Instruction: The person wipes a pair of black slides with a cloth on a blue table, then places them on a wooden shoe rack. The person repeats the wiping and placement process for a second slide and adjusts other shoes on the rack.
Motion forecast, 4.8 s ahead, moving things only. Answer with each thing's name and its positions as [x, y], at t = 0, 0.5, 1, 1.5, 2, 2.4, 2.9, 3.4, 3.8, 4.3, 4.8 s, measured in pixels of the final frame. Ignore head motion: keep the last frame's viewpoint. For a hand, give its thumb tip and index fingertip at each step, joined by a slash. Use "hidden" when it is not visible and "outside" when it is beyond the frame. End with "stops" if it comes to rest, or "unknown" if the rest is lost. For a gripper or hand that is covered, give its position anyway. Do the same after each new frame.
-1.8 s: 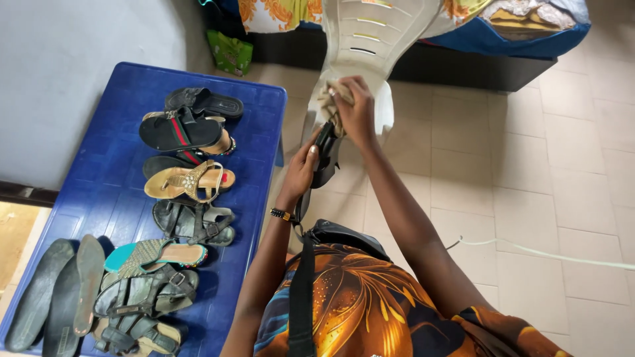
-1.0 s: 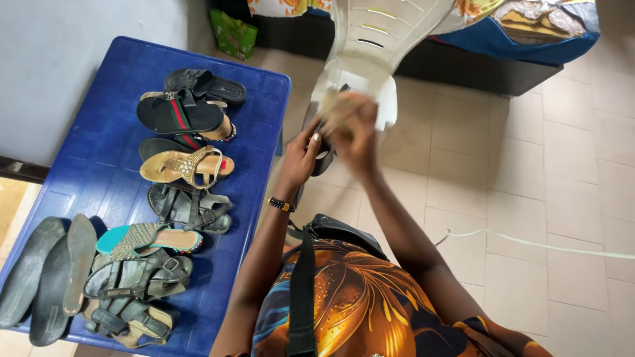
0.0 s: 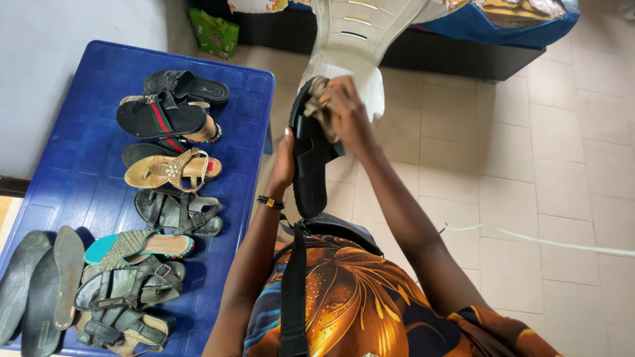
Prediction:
black slide sandal: [312, 149] [312, 140] [281, 131] [296, 119] [289, 136] [287, 125] [260, 128] [264, 128] [260, 122] [297, 111] [292, 110]
beige cloth: [319, 104] [346, 96] [325, 133] [323, 127] [314, 118] [328, 128] [301, 145] [301, 145] [303, 149] [309, 146] [314, 144]
left hand: [285, 129]/[309, 129] [278, 125]/[304, 122] [255, 120]/[271, 112] [274, 125]/[277, 108] [270, 124]/[276, 121] [251, 130]/[272, 114] [224, 140]/[242, 119] [229, 139]/[246, 118] [229, 137]/[245, 117] [288, 148]/[274, 120] [289, 131]/[263, 99]
right hand: [333, 108]/[326, 100] [349, 91]/[341, 83] [336, 118]/[329, 112] [319, 120]/[315, 111] [318, 111]/[321, 107] [326, 114]/[329, 108] [298, 135]/[294, 131] [297, 141]/[289, 129] [299, 141]/[301, 135] [305, 135]/[305, 133] [314, 122]/[308, 124]

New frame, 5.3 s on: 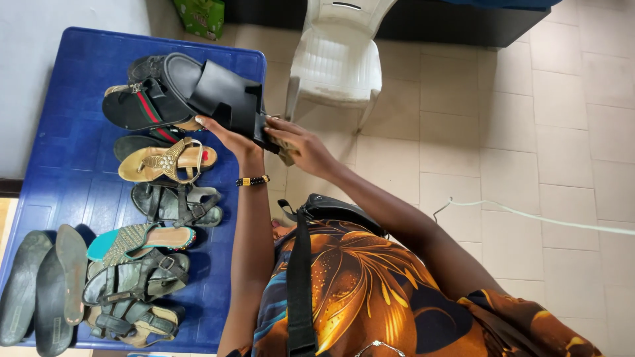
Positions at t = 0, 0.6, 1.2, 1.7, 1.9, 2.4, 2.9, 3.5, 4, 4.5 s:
black slide sandal: [224, 99] [311, 94] [325, 104] [310, 137] [292, 131] [271, 163] [220, 190] [219, 194] [219, 169] [275, 126]
beige cloth: [283, 147] [281, 137] [283, 114] [338, 88] [328, 105] [262, 131] [236, 137] [215, 159] [215, 167] [215, 176]
left hand: [200, 123]/[210, 102] [281, 123]/[293, 102] [289, 119]/[296, 104] [281, 129]/[301, 121] [256, 128]/[285, 119] [249, 138]/[252, 133] [189, 199]/[206, 184] [186, 206]/[202, 190] [182, 175]/[202, 161] [279, 149]/[244, 127]
right hand: [288, 149]/[266, 127] [296, 126]/[282, 105] [294, 118]/[305, 85] [345, 82]/[341, 65] [340, 99]/[332, 94] [284, 138]/[272, 122] [254, 135]/[251, 122] [239, 159]/[235, 149] [227, 168]/[225, 151] [299, 133]/[300, 117]

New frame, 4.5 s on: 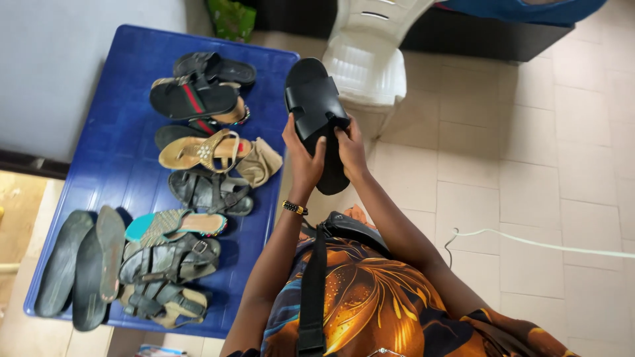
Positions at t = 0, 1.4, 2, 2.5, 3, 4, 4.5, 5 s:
black slide sandal: [316, 119] [629, 117] outside outside outside outside outside outside
left hand: [320, 140]/[291, 117] [601, 104]/[611, 98] outside outside outside outside outside outside
right hand: [337, 128]/[338, 113] [618, 133]/outside outside outside outside outside outside outside

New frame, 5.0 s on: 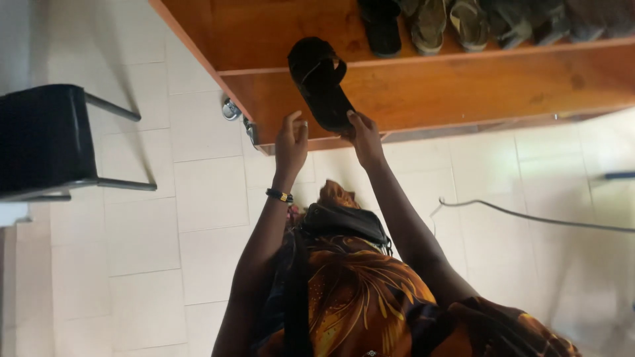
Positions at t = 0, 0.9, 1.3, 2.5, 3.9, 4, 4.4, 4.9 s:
black slide sandal: [321, 84] [325, 25] [326, 27] [324, 40] [321, 27] stops
black slide sandal: [381, 24] [381, 24] [381, 24] hidden hidden hidden [375, 56] [376, 55]
left hand: [304, 124]/[299, 112] [305, 62]/[302, 47] [318, 64]/[316, 40] [311, 70]/[311, 40] [344, 63]/[351, 37] stops
right hand: [351, 112]/[341, 116] [332, 65]/[352, 50] [319, 67]/[335, 35] [329, 61]/[343, 40] unknown

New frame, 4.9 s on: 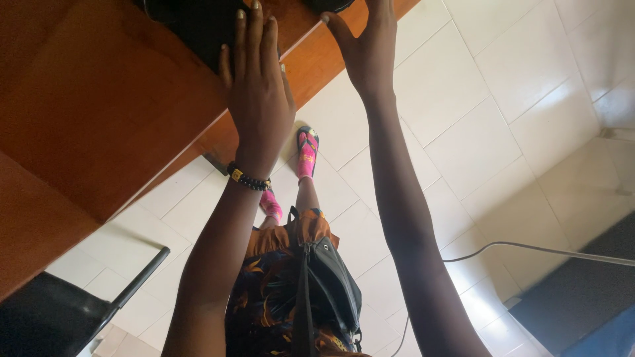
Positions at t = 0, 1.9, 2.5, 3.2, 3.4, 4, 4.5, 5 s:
black slide sandal: [196, 28] [219, 17] stops
black slide sandal: [330, 4] outside stops
left hand: [279, 63]/[270, 20] outside outside outside outside outside outside outside
right hand: [323, 15]/outside outside outside outside outside outside outside outside

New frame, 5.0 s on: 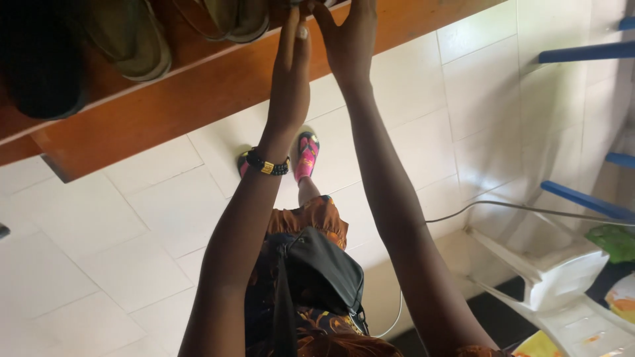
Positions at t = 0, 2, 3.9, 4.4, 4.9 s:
tan strappy sandal: [228, 18] [228, 15] outside stops
left hand: [300, 35]/[294, 3] [250, 35]/[248, 4] [336, 11]/outside [336, 16]/outside [355, 11]/outside

